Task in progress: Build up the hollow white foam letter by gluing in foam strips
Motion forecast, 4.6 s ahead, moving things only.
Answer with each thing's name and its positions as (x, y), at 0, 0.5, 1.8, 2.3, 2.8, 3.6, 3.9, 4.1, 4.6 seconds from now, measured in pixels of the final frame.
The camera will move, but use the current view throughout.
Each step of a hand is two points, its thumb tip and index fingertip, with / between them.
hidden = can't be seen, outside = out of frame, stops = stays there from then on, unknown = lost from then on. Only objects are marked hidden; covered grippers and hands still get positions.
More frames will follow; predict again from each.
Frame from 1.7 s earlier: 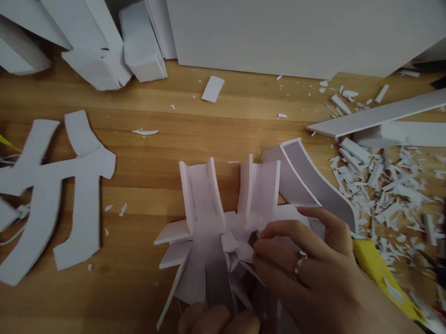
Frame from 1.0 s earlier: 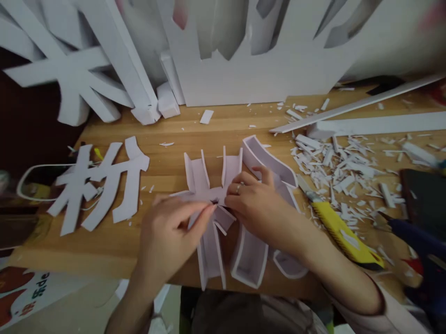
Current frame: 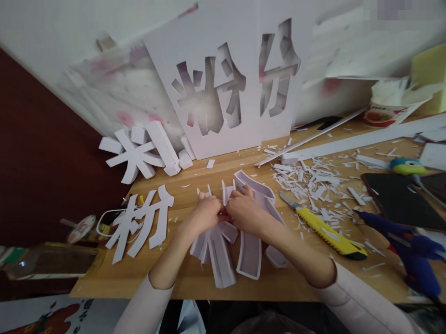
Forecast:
left hand: (230, 219)/(226, 214) (230, 218)/(224, 223) stops
right hand: (234, 213)/(231, 220) (257, 224)/(254, 230) (258, 261)/(254, 266) (267, 210)/(262, 209) (263, 209)/(260, 210) (271, 178)/(274, 171) unknown

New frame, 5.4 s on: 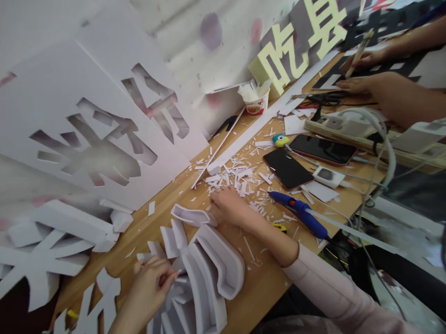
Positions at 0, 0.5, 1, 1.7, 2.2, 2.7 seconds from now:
left hand: (176, 270)/(170, 286) (176, 269)/(169, 286) (175, 271)/(173, 284) (183, 267)/(179, 260) (183, 268)/(178, 266) (183, 268)/(179, 267)
right hand: (207, 209)/(210, 203) (200, 195)/(199, 198) (206, 229)/(217, 226) (169, 215)/(178, 211) (121, 106)/(135, 118) (194, 151)/(198, 153)

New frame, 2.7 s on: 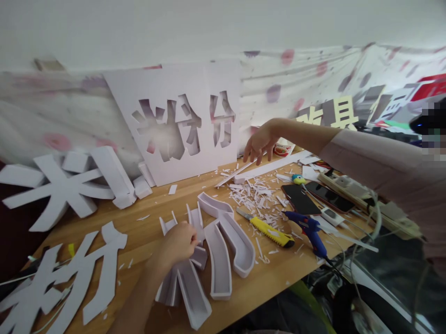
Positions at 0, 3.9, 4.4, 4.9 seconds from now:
right hand: (248, 157)/(251, 159) (275, 200)/(248, 204) unknown

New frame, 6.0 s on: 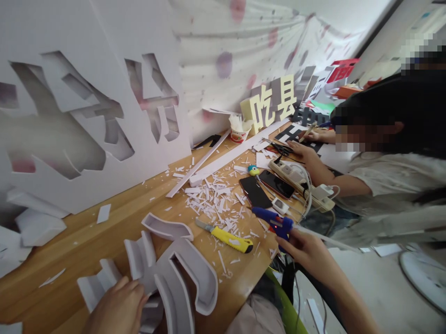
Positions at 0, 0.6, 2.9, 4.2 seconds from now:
blue hot glue gun: (276, 222) (267, 210) (267, 217) (261, 217)
left hand: (140, 292)/(141, 310) (141, 290)/(143, 308) (142, 284)/(146, 291) (214, 212)/(219, 218)
right hand: (277, 236)/(285, 247) (266, 220)/(282, 232) (270, 230)/(262, 230) (265, 228)/(265, 240)

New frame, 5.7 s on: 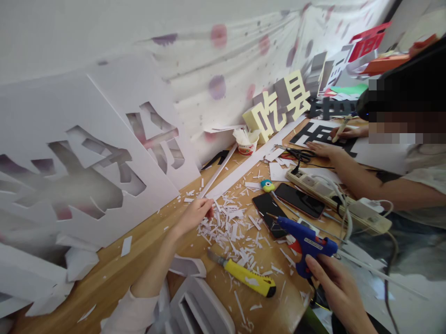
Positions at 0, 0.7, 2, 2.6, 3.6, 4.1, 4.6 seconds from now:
blue hot glue gun: (309, 241) (299, 239) (334, 260) (351, 265) (333, 251) (316, 250) (276, 243)
pile of white foam scraps: (232, 230) (232, 230) (223, 230) (216, 228) (216, 228) (221, 227) (220, 219)
left hand: (219, 206)/(218, 204) (221, 207)/(219, 206) (251, 249)/(251, 229) (316, 326)/(304, 276) (304, 296)/(293, 268) (245, 242)/(240, 222) (219, 234)/(219, 231)
right hand: (306, 256)/(303, 265) (295, 256)/(303, 271) (329, 281)/(326, 290) (340, 284)/(341, 298) (323, 273)/(329, 287) (310, 270)/(307, 272) (273, 255)/(283, 266)

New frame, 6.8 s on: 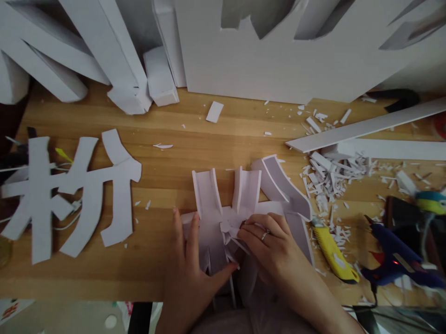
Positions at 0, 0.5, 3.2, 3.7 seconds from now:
left hand: (230, 256)/(195, 214) (219, 252)/(193, 217) unknown
right hand: (249, 237)/(236, 240) (269, 250)/(249, 244) unknown

